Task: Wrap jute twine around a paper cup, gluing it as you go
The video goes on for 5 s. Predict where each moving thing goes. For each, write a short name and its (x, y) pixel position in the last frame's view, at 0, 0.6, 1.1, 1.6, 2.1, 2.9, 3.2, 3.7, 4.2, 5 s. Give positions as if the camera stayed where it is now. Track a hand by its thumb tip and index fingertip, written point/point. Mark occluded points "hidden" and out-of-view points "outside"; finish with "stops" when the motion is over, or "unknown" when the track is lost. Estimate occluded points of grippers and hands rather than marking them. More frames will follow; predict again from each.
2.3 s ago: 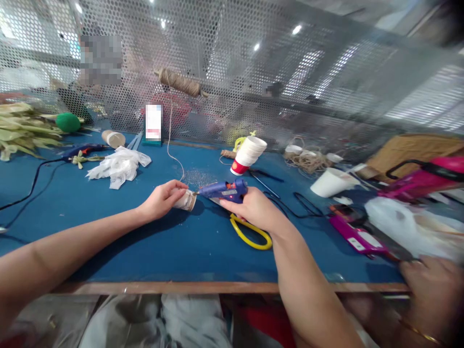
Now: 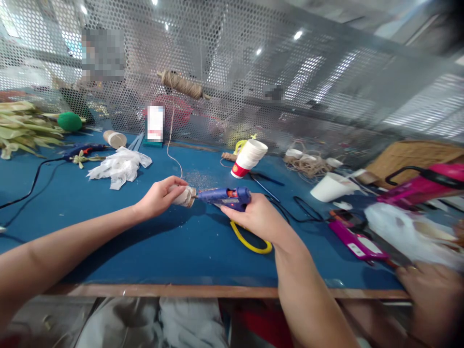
blue hot glue gun: (228, 196) (231, 191) (232, 193) (232, 188) (233, 190) (234, 195) (234, 194) (234, 188) (235, 191) (235, 169)
left hand: (184, 187)/(186, 187) (186, 195)/(189, 190) (184, 192)/(187, 188) (185, 194)/(189, 189) (184, 191)/(188, 188) (184, 189)/(186, 187) (184, 190)/(187, 187) (185, 198)/(189, 191) (185, 194)/(189, 189) (186, 201)/(192, 194)
right hand: (223, 206)/(223, 207) (224, 201)/(223, 200) (226, 204)/(224, 203) (226, 200)/(231, 206) (227, 202)/(227, 202) (226, 207)/(226, 206) (227, 205)/(227, 204) (227, 200)/(232, 205) (228, 204)/(231, 207) (232, 176)/(234, 182)

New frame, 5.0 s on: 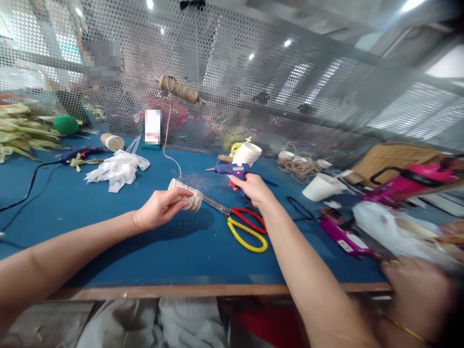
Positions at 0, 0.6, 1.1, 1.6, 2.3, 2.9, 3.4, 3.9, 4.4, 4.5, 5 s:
white printed paper cup with twine wrapping: (186, 195) (189, 202) (191, 206) (192, 207) (193, 206) (192, 204) (189, 201) (184, 190) (183, 192) (184, 193) (186, 201)
blue hot glue gun: (231, 171) (231, 177) (230, 185) (230, 185) (230, 185) (230, 185) (230, 185) (230, 185) (224, 185) stops
jute twine strand: (165, 156) (168, 155) (172, 156) (181, 153) (182, 155) (180, 157) (177, 157) (168, 156) (172, 155) (167, 158) (167, 158)
left hand: (185, 203)/(190, 195) (190, 216)/(196, 210) (189, 215)/(197, 205) (190, 205)/(194, 195) (189, 207)/(195, 197) (188, 204)/(194, 196) (186, 195)/(191, 189) (182, 186)/(185, 180) (184, 186)/(187, 181) (186, 189)/(190, 183) (186, 198)/(192, 190)
right hand: (229, 177)/(231, 183) (188, 190)/(182, 195) (196, 187)/(197, 191) (209, 178)/(206, 173) (203, 182)/(202, 178) (199, 187)/(197, 183) (195, 190)/(193, 186) (195, 197)/(196, 196) (198, 199)/(200, 197) (205, 185)/(205, 187) (226, 193)/(228, 192)

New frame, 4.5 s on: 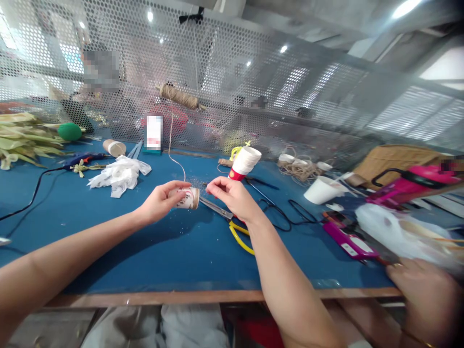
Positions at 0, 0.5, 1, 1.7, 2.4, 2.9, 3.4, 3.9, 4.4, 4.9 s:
blue hot glue gun: (224, 189) (221, 189) (216, 185) (214, 195) (213, 199) (214, 195) stops
left hand: (187, 193)/(191, 187) (187, 202)/(193, 194) (181, 194)/(184, 189) (180, 194)/(182, 192) stops
right hand: (206, 189)/(206, 191) (227, 197)/(229, 196) (212, 193)/(214, 196) (211, 205)/(217, 210) (211, 210)/(221, 214) (212, 206)/(218, 210) (213, 205)/(218, 209) (212, 204)/(219, 209) (212, 204)/(218, 209) (213, 207)/(221, 212)

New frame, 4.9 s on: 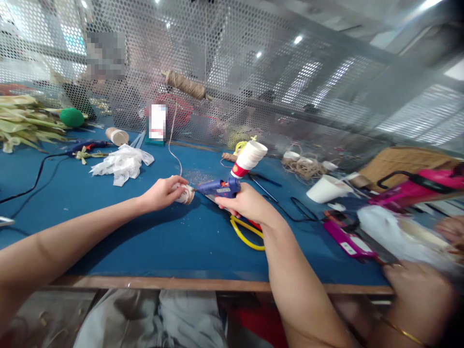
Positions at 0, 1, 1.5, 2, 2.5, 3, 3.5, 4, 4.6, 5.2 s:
white printed paper cup with twine wrapping: (183, 194) (184, 194) (184, 193) (189, 193) (193, 201) (192, 199) (191, 199) (193, 200) (193, 200) (184, 187)
blue hot glue gun: (221, 188) (219, 185) (228, 171) (223, 181) (231, 181) stops
jute twine strand: (172, 153) (172, 153) (172, 153) (172, 153) (181, 151) (187, 149) (190, 148) (187, 148) (186, 147) (174, 146)
left hand: (184, 189)/(186, 185) (185, 188)/(187, 185) (184, 189)/(187, 184) (188, 194)/(192, 177) (194, 202)/(200, 179) (193, 197)/(197, 176) (192, 195)/(198, 176) (194, 198)/(200, 178) (192, 200)/(198, 181) (185, 181)/(184, 168)
right hand: (216, 200)/(224, 205) (214, 196)/(221, 202) (222, 181)/(225, 181) (223, 179)/(226, 183) (198, 193)/(197, 193) (205, 185)/(205, 180) (209, 183)/(208, 178) (205, 186)/(204, 182) (202, 189)/(200, 186) (196, 195)/(198, 195)

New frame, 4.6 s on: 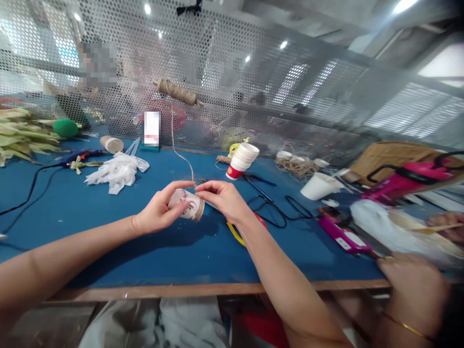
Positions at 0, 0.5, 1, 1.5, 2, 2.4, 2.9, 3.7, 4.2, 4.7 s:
white printed paper cup with twine wrapping: (188, 205) (179, 192) (183, 190) (183, 190) (182, 183) (182, 185) (182, 194) (180, 200) (179, 197) (172, 194)
blue hot glue gun: (224, 184) (224, 184) (224, 184) (224, 184) (224, 184) (224, 184) (224, 184) (224, 184) (229, 165) (210, 188)
jute twine strand: (178, 154) (167, 152) (173, 150) (173, 150) (173, 150) (173, 150) (173, 154) (164, 154) stops
knotted corn husk piece: (77, 165) (77, 165) (76, 164) (62, 176) (41, 194) stops
left hand: (187, 204)/(192, 185) (180, 186)/(179, 173) (111, 157)/(109, 153) unknown
right hand: (197, 193)/(195, 190) (191, 199)/(194, 199) (195, 195)/(198, 195) (196, 195)/(200, 196) (199, 194)/(200, 195) (214, 178)/(214, 179) (194, 193)/(198, 197) (225, 183)/(227, 186) (226, 180)/(226, 178) (208, 202)/(210, 204)

